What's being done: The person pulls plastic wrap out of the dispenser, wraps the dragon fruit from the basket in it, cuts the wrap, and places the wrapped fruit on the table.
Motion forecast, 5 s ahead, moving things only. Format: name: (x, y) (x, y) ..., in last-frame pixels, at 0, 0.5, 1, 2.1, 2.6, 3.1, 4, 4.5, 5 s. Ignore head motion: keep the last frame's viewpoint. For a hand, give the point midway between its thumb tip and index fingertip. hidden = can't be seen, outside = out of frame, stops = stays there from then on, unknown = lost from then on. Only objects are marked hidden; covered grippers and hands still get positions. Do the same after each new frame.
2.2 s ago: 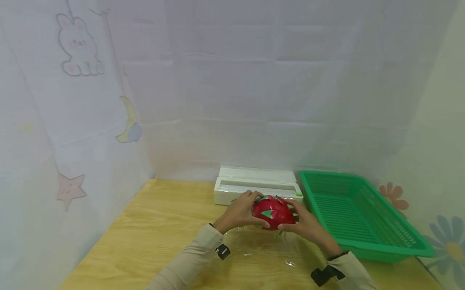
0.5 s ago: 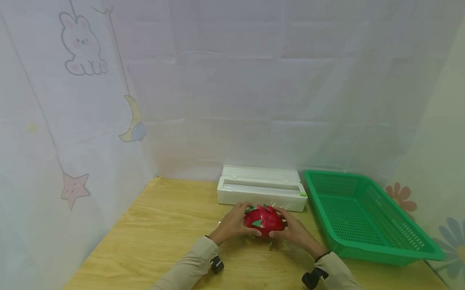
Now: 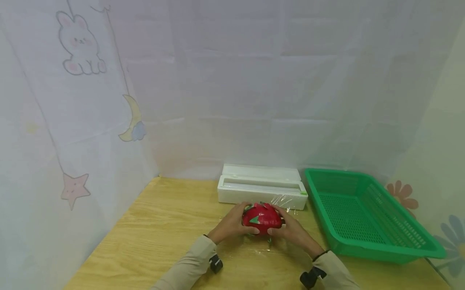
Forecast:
clear plastic wrap sheet: (264, 238) (264, 238) (264, 238) (262, 229) (261, 226) (260, 221) (260, 217) stops
left hand: (262, 219) (256, 220) (242, 251) (230, 245) (233, 235) (235, 228) (237, 219) (242, 216) (244, 215)
right hand: (274, 218) (280, 223) (288, 249) (293, 248) (295, 241) (288, 231) (290, 224) (285, 220) (286, 218)

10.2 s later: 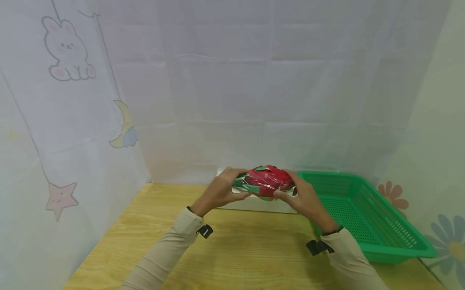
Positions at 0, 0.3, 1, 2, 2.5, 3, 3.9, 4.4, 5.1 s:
red dragon fruit: (265, 182) (266, 181) (266, 186) (265, 180) (266, 177) (265, 186) (260, 215) (257, 226) (252, 228)
clear plastic wrap sheet: (263, 183) (264, 182) (264, 187) (263, 181) (264, 179) (263, 187) (256, 215) (254, 223) (248, 222)
left hand: (255, 185) (255, 184) (254, 190) (253, 182) (253, 178) (252, 182) (247, 206) (245, 217) (244, 221)
right hand: (283, 182) (284, 181) (285, 187) (286, 179) (288, 174) (288, 181) (283, 206) (280, 211) (264, 230)

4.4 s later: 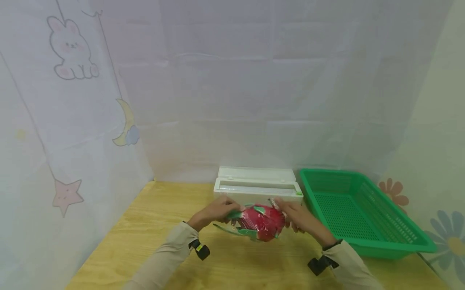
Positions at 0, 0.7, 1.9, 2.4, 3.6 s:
left hand: (248, 214) (246, 218) (239, 210) (238, 212) (250, 192)
right hand: (281, 208) (266, 226) (262, 219) (262, 216) (288, 187)

